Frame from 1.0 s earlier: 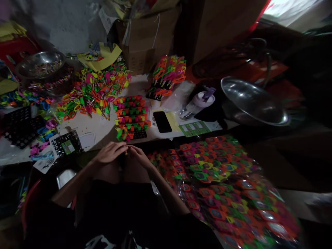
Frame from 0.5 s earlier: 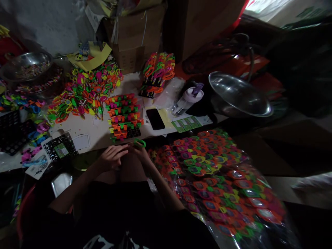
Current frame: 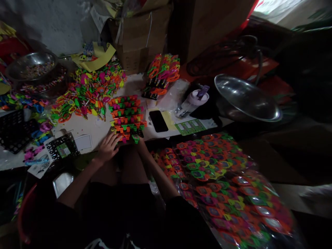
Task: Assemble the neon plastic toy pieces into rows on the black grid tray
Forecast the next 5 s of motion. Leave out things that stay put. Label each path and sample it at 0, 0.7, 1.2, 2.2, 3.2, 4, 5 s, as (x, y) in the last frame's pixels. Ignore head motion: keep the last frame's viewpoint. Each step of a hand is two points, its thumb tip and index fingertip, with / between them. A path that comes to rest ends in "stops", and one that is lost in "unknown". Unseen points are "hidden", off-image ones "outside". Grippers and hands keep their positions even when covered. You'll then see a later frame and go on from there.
yellow plastic toy piece: hidden hidden hidden (118, 126) (139, 134) (133, 135) hidden
left hand: (118, 147)/(121, 137) (129, 141)/(133, 137) (130, 142)/(129, 135) (117, 143)/(123, 140) (135, 141)/(131, 134) (132, 140)/(131, 133) (124, 144)/(128, 138)

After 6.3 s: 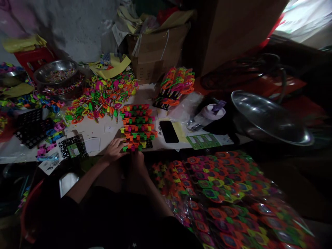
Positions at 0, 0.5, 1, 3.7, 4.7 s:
right hand: (132, 149)/(131, 149) (135, 161)/(132, 156) (137, 165)/(134, 162) (142, 146)/(141, 145) (149, 150)/(148, 146)

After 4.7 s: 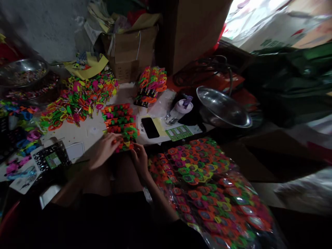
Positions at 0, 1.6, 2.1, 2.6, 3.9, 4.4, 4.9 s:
orange plastic toy piece: hidden hidden (74, 121) (79, 128) hidden (137, 145) hidden
left hand: (119, 138)/(119, 136) (129, 153)/(132, 145) (79, 126)/(78, 127) (80, 127)/(81, 132) (119, 156)/(120, 144) (124, 155)/(126, 143) (100, 134)/(102, 131)

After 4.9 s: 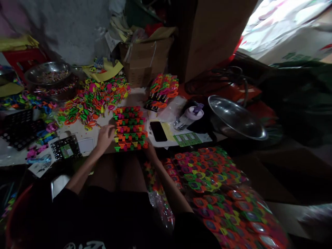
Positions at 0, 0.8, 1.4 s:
yellow plastic toy piece: hidden (118, 153) (159, 147)
left hand: (112, 130)/(113, 127) (121, 154)/(122, 154) (135, 152)/(137, 140)
right hand: (140, 145)/(138, 142) (138, 159)/(136, 151) (152, 147)/(150, 145)

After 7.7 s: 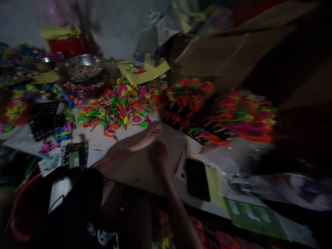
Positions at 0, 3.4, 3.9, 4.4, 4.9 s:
empty black grid tray: (74, 156) (134, 167) (139, 169) (139, 169) (139, 165)
green plastic toy piece: hidden (145, 120) (140, 161) (138, 155) hidden
right hand: (152, 148)/(153, 144) (141, 132)/(144, 129) (129, 157)/(132, 157) (127, 155)/(129, 154) unknown

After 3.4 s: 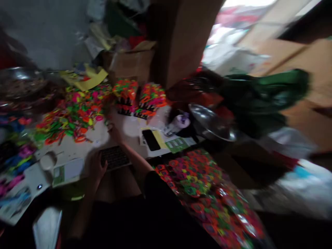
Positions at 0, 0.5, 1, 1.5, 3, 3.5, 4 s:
green plastic toy piece: (108, 119) (117, 151) (114, 148) hidden (103, 145) stops
orange plastic toy piece: hidden (81, 144) (81, 144) (81, 144) (96, 150) (102, 150) (98, 153)
left hand: (106, 161)/(102, 154) (111, 159)/(102, 150) (111, 160)/(104, 153) (92, 150)/(91, 144) (100, 152)/(100, 150) (102, 153)/(101, 150) (96, 156)/(98, 153)
right hand: (109, 129)/(110, 127) (108, 152)/(110, 152) (105, 152)/(107, 152) unknown

